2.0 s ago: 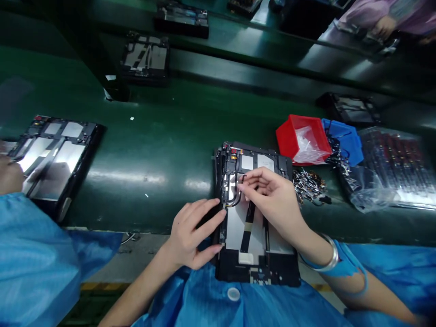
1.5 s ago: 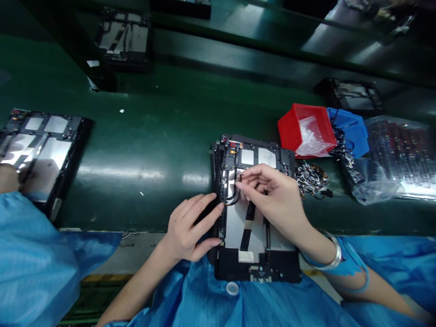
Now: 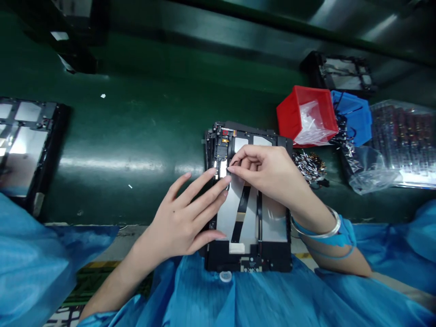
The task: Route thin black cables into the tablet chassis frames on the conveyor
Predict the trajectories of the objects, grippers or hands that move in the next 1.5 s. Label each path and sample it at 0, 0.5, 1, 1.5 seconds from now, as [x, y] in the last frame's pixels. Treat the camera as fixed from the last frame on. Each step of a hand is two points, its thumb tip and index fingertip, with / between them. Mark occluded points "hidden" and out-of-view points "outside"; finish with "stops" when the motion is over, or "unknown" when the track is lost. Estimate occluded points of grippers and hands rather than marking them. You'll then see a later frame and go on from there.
left hand: [229, 234]/[227, 194] [224, 229]/[228, 195] stops
right hand: [228, 168]/[233, 171] [228, 167]/[232, 170] [228, 166]/[231, 170] [241, 183]/[224, 173]

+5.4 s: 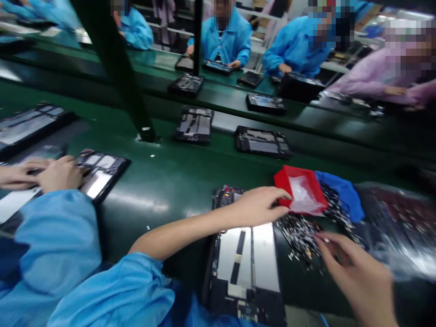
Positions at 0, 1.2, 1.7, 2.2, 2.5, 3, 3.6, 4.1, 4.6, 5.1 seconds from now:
tablet chassis frame: [262, 142] [262, 142] [262, 142] [262, 142] [262, 142] [262, 142] [228, 131] [232, 133] [246, 181] [248, 260]
thin black cable: hidden [288, 203] [286, 198] [277, 185] [276, 195] [272, 192] [307, 198] [315, 198] [327, 202] [280, 239]
left hand: [287, 211]/[293, 205] [287, 203]/[292, 210] [277, 201]/[288, 203] [272, 191]/[277, 183] [278, 201]/[281, 178] [275, 199]/[272, 173] [219, 139]/[211, 124] [218, 128]/[217, 127] [233, 204]/[225, 196] outside
right hand: [316, 237]/[313, 236] [292, 203]/[291, 202] [295, 198]/[291, 198] [305, 192]/[300, 184] [281, 196]/[274, 196] [307, 193]/[298, 185] [307, 196]/[301, 193] [318, 198]/[314, 195] [337, 203]/[339, 204] [277, 239]/[277, 224]

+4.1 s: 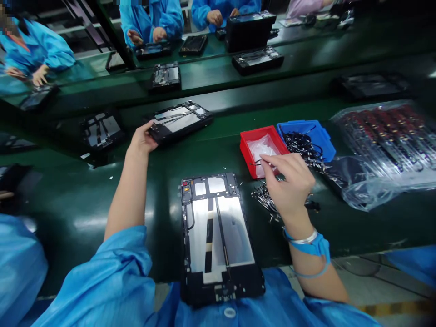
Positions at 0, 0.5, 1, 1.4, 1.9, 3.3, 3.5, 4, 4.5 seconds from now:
tablet chassis frame: [179, 121] [170, 179] [215, 249] stops
thin black cable: [261, 161] [272, 161] [220, 224] [185, 238] [185, 233] [175, 271] [178, 271] [200, 274] [263, 235]
left hand: [160, 123]/[160, 123] [154, 211]/[150, 205] outside [160, 293]/[161, 278] [172, 276]/[178, 251] [166, 269]/[157, 269] [166, 271]/[163, 271] [189, 265]/[194, 266] [276, 238]/[259, 238]
right hand: [265, 160]/[257, 159] [281, 158]/[284, 158] [214, 227]/[217, 209] [183, 241]/[179, 229] [182, 231]/[181, 229] [197, 307]/[176, 303] [200, 310]/[182, 310] [211, 292]/[202, 286] [271, 269]/[263, 257]

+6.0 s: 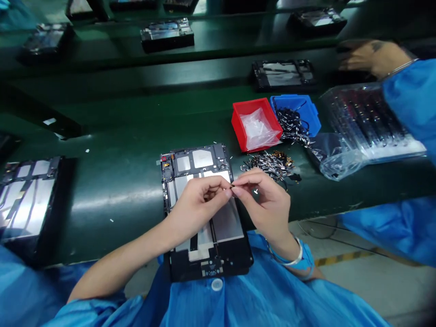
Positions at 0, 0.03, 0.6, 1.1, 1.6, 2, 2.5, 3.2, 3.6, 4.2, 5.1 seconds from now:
thin black cable: [232, 185] [232, 186] [225, 195] [223, 192] [216, 195] [189, 205] [157, 227] [168, 197] [168, 203] [167, 201] [171, 194]
left hand: [235, 190]/[232, 203] [233, 190]/[232, 204] [230, 197]/[224, 210] [225, 193]/[224, 203] [217, 201]/[218, 211] [193, 213]/[192, 225] [165, 217]/[172, 216] [148, 244]/[152, 218] [164, 241]/[167, 217] [165, 243]/[170, 214] [170, 235]/[180, 210]
right hand: [234, 186]/[232, 189] [233, 186]/[232, 189] [222, 194]/[227, 192] [226, 189]/[225, 188] [221, 191]/[217, 197] [202, 215]/[184, 215] [167, 215]/[163, 219] [169, 205]/[178, 210] [173, 206]/[179, 212] [175, 194]/[179, 198] [180, 191]/[180, 191]

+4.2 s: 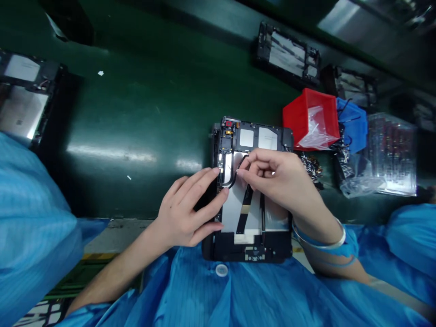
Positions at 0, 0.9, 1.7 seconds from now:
left hand: [224, 223]/[228, 191] [226, 215]/[234, 189] [216, 221]/[218, 186]
right hand: [236, 171]/[241, 176] [241, 169]/[239, 168] [292, 177]/[291, 156]

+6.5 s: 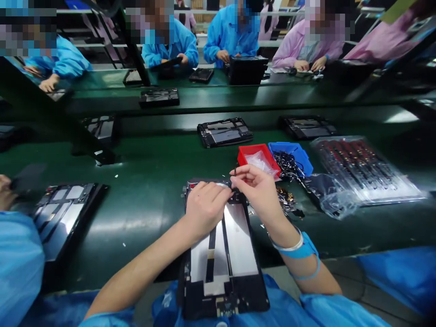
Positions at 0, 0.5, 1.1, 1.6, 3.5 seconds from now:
tablet chassis frame: [224, 133] [224, 133] [224, 133] [224, 133] [186, 136]
thin black cable: [232, 176] [221, 179] [224, 184] [223, 183] [239, 180]
left hand: [230, 193]/[231, 198] [224, 183]/[225, 182] [226, 188]/[231, 193] [221, 188]/[229, 183] [168, 139]/[168, 138]
right hand: [230, 178]/[230, 174] [228, 178]/[219, 177] [229, 183]/[221, 186] [232, 180]/[226, 183] [240, 178]/[240, 178]

